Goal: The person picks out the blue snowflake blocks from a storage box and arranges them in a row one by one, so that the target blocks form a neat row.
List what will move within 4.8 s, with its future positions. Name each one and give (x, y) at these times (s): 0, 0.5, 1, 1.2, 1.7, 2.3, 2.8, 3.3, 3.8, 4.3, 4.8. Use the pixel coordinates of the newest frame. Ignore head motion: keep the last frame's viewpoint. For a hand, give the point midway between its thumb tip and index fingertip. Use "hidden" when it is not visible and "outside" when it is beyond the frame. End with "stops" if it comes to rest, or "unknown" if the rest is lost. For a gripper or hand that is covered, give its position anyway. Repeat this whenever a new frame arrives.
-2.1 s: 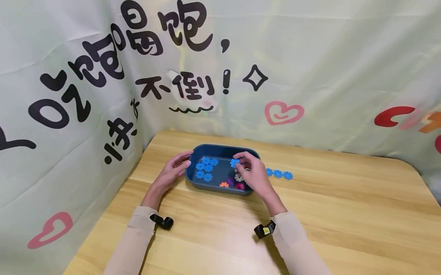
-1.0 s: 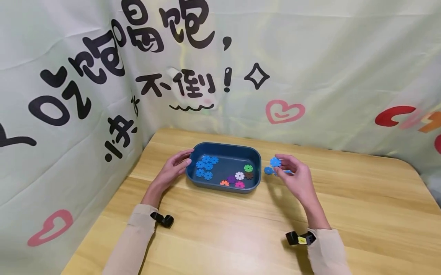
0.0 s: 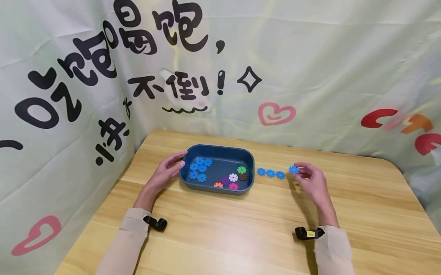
right hand: (298, 170) (297, 175) (295, 176) (295, 176) (296, 170) (277, 162) (253, 162) (230, 158) (213, 159) (211, 163) (211, 166)

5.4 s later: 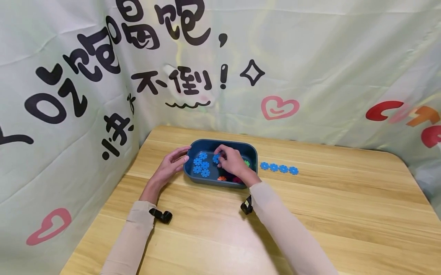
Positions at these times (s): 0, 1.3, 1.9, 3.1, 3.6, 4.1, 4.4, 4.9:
blue snowflake block: (217, 159) (239, 158) (265, 161) (304, 165) (304, 169) stops
right hand: (220, 157) (243, 159) (269, 162) (309, 165) (309, 170) (308, 171) (308, 171) (304, 163)

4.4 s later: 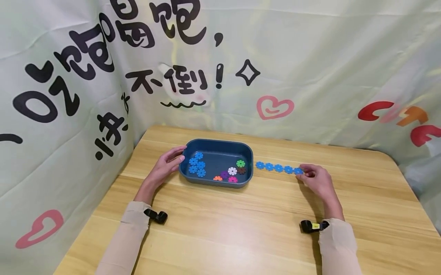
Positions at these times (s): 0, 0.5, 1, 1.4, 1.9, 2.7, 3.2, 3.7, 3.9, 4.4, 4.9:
blue snowflake block: (201, 165) (201, 165) (201, 165) (201, 165) (201, 165) (201, 165) (201, 165) (205, 160) (211, 157) (225, 154) (245, 157)
right hand: (303, 171) (299, 163) (287, 159) (269, 160) (234, 158) (206, 161) (204, 165) (210, 159) (214, 155) (228, 153) (248, 158)

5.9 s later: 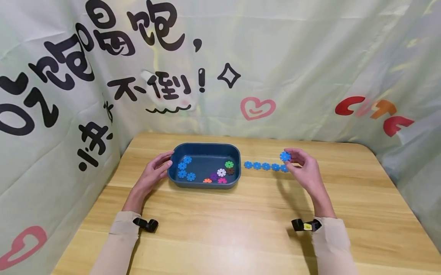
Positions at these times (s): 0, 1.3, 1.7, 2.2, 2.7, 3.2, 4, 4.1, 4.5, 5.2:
blue snowflake block: (285, 157) (298, 166) (296, 168) stops
right hand: (289, 156) (303, 167) (300, 169) (299, 170) (298, 164) (285, 157) (247, 157) (241, 156) (219, 158) (195, 165)

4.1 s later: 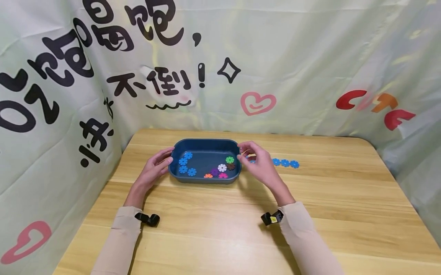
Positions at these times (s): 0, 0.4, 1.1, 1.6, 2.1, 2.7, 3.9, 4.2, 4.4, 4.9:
blue snowflake block: (192, 172) (192, 172) (192, 172) (191, 172) (193, 169) (203, 162) (238, 157) (252, 156) (261, 156) (280, 155)
right hand: (242, 152) (220, 153) (195, 161) (193, 170) (196, 168) (204, 160) (241, 158) (256, 157) (264, 156) (283, 155)

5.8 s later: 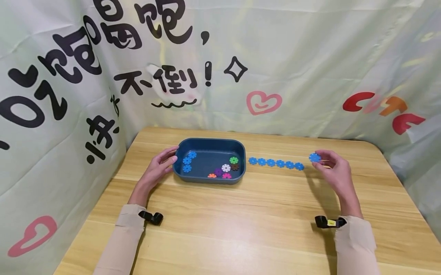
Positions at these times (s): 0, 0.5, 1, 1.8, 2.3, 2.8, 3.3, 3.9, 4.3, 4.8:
blue snowflake block: (314, 158) (315, 163) (311, 166) stops
right hand: (321, 158) (321, 163) (316, 167) (314, 163) (301, 156) (282, 157) (252, 155) (222, 155) (206, 157) (195, 164)

